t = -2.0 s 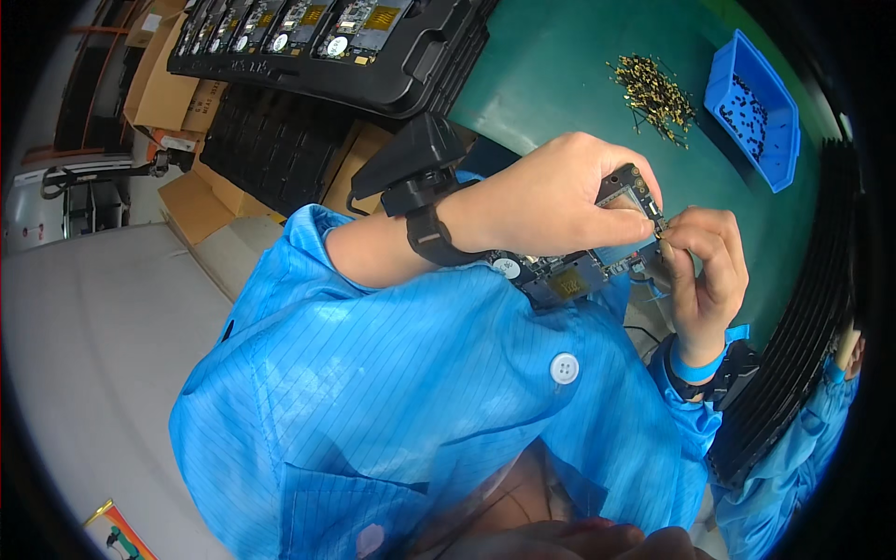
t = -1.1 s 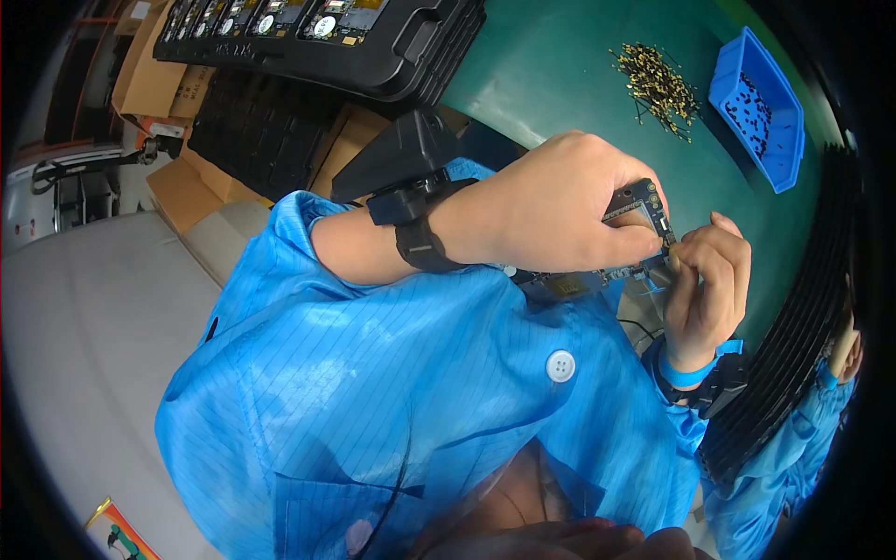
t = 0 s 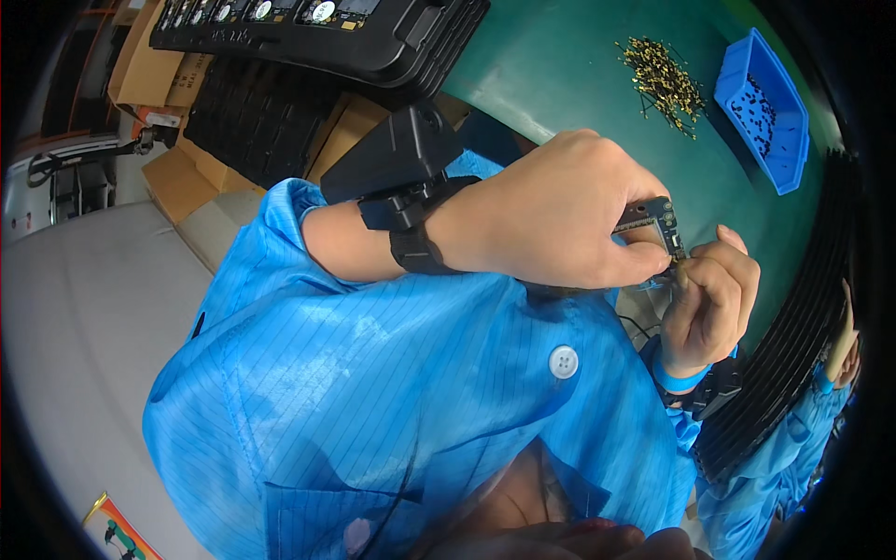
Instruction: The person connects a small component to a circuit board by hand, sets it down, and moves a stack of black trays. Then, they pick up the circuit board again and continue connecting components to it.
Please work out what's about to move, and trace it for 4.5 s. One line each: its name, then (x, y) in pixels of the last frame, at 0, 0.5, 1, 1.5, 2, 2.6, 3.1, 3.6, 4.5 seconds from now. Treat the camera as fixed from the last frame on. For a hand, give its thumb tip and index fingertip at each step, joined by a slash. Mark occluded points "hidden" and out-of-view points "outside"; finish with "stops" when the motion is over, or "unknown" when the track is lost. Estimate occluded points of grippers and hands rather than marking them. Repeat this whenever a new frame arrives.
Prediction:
dark circuit board: (644, 235) (644, 234) (649, 240) (643, 250) (641, 254) (641, 252) (640, 249) (640, 259) (638, 279)
small wire with gold connector: (676, 265) (675, 263) (675, 271) (672, 281) (671, 283) (669, 282) (670, 279) (669, 282) (673, 292)
left hand: (643, 262)/(653, 233) (642, 264)/(651, 233) (642, 272)/(643, 239) (635, 286)/(635, 256) (642, 285)/(641, 257) (641, 283)/(643, 256) (641, 282)/(644, 253) (641, 283)/(642, 258) (641, 291)/(639, 277)
right hand: (674, 258)/(688, 259) (674, 256)/(688, 258) (674, 263)/(688, 266) (666, 279)/(688, 280) (671, 281)/(690, 281) (671, 279)/(690, 277) (674, 277)/(691, 276) (667, 278)/(688, 279) (665, 293)/(688, 272)

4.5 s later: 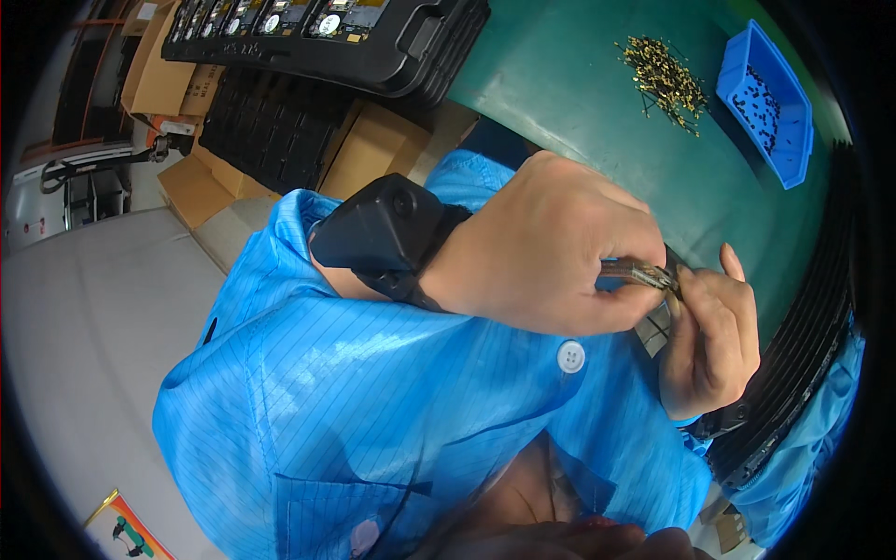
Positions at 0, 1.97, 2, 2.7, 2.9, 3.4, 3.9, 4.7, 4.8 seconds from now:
dark circuit board: (637, 274) (604, 199) (604, 199) (602, 208) (600, 211) (596, 214) (615, 200) (644, 183) (655, 211)
left hand: (641, 286)/(638, 272) (655, 156)/(652, 140) (655, 154)/(651, 139) (658, 166)/(654, 150) (659, 172)/(655, 155) (652, 170)/(652, 150) (655, 165)/(649, 146) (654, 169)/(646, 146) (652, 214)/(664, 182)
right hand: (667, 289)/(688, 266) (664, 216)/(698, 157) (662, 212)/(695, 154) (647, 216)/(678, 175) (647, 214)/(679, 176) (643, 215)/(673, 180) (651, 211)/(696, 169) (638, 228)/(695, 169) (676, 259)/(743, 202)

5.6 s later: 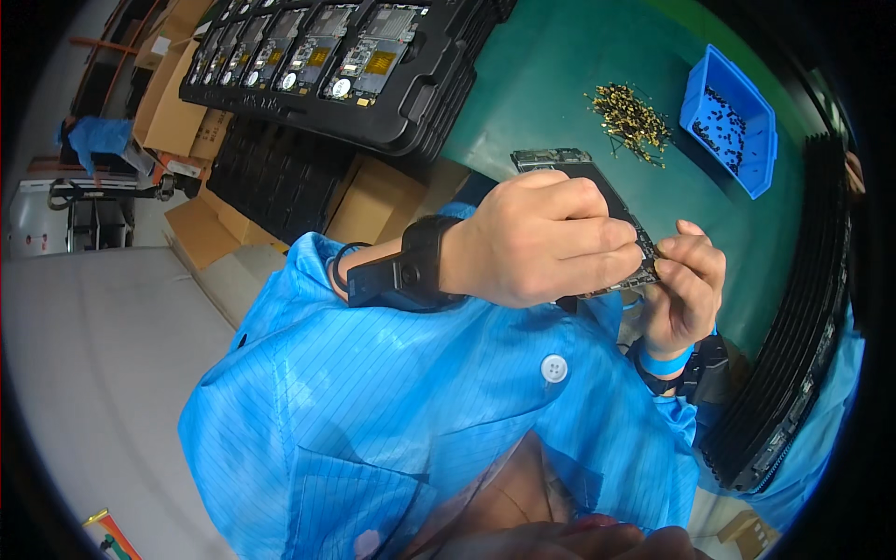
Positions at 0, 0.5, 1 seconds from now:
dark circuit board: (599, 210) (604, 226) (623, 266)
left hand: (599, 268)/(625, 255) (600, 275)/(627, 260) (624, 282)/(626, 254)

